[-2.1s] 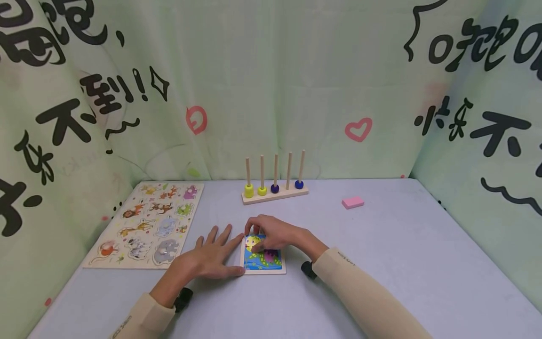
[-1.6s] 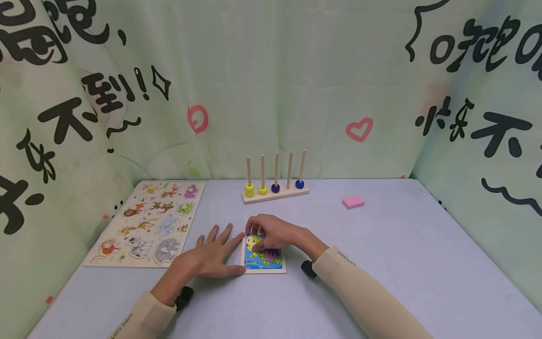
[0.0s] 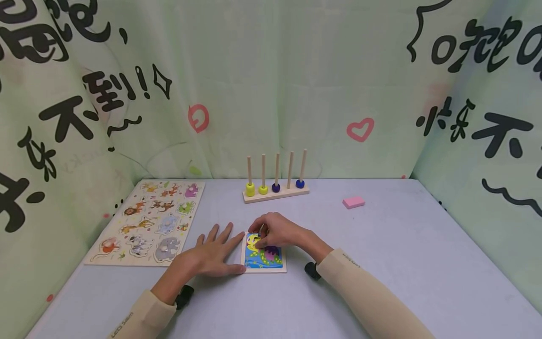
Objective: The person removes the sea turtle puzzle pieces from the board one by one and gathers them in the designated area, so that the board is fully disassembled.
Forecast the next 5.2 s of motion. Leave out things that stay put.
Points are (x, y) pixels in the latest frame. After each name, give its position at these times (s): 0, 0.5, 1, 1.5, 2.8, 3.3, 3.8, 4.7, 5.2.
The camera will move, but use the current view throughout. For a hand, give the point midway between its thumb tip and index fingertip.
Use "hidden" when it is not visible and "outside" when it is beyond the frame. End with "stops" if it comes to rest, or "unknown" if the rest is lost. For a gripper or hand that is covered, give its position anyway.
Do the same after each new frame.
yellow turtle head puzzle piece: (252, 239) (252, 239) (259, 240) (283, 238) (300, 241) stops
right hand: (260, 239) (259, 238) (267, 238) (290, 238) (308, 240) (307, 240) (307, 241) (288, 236) (270, 242)

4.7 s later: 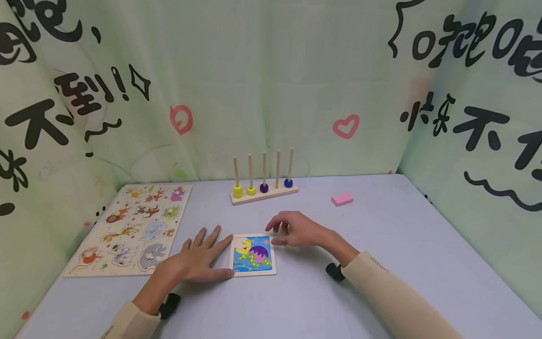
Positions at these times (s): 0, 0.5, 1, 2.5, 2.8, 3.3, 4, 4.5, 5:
right hand: (277, 236) (259, 243) (255, 245) (256, 245) (258, 243) (258, 242) (260, 239) stops

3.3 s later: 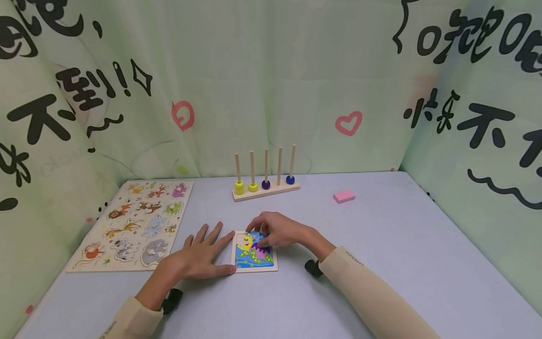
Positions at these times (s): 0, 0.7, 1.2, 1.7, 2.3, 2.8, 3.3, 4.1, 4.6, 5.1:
blue and yellow puzzle piece: (253, 236) (254, 236) (253, 236) (252, 235) (256, 233) (279, 231) (302, 234) (306, 236) stops
right hand: (260, 238) (262, 235) (261, 235) (261, 232) (265, 229) (287, 227) (309, 229) (315, 231) stops

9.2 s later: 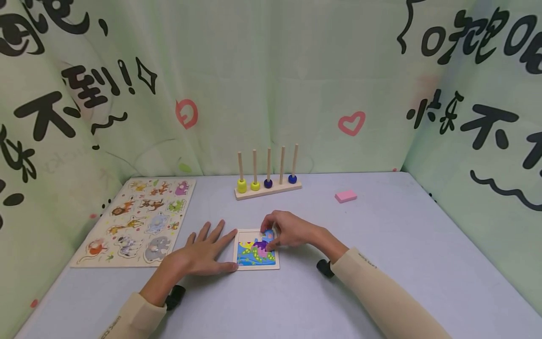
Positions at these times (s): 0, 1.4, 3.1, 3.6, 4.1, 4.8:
blue puzzle piece with pink spot: (268, 235) (271, 233) (327, 235) (327, 236) (325, 233) hidden
right hand: (272, 240) (279, 233) (332, 234) (332, 234) (319, 232) (300, 236)

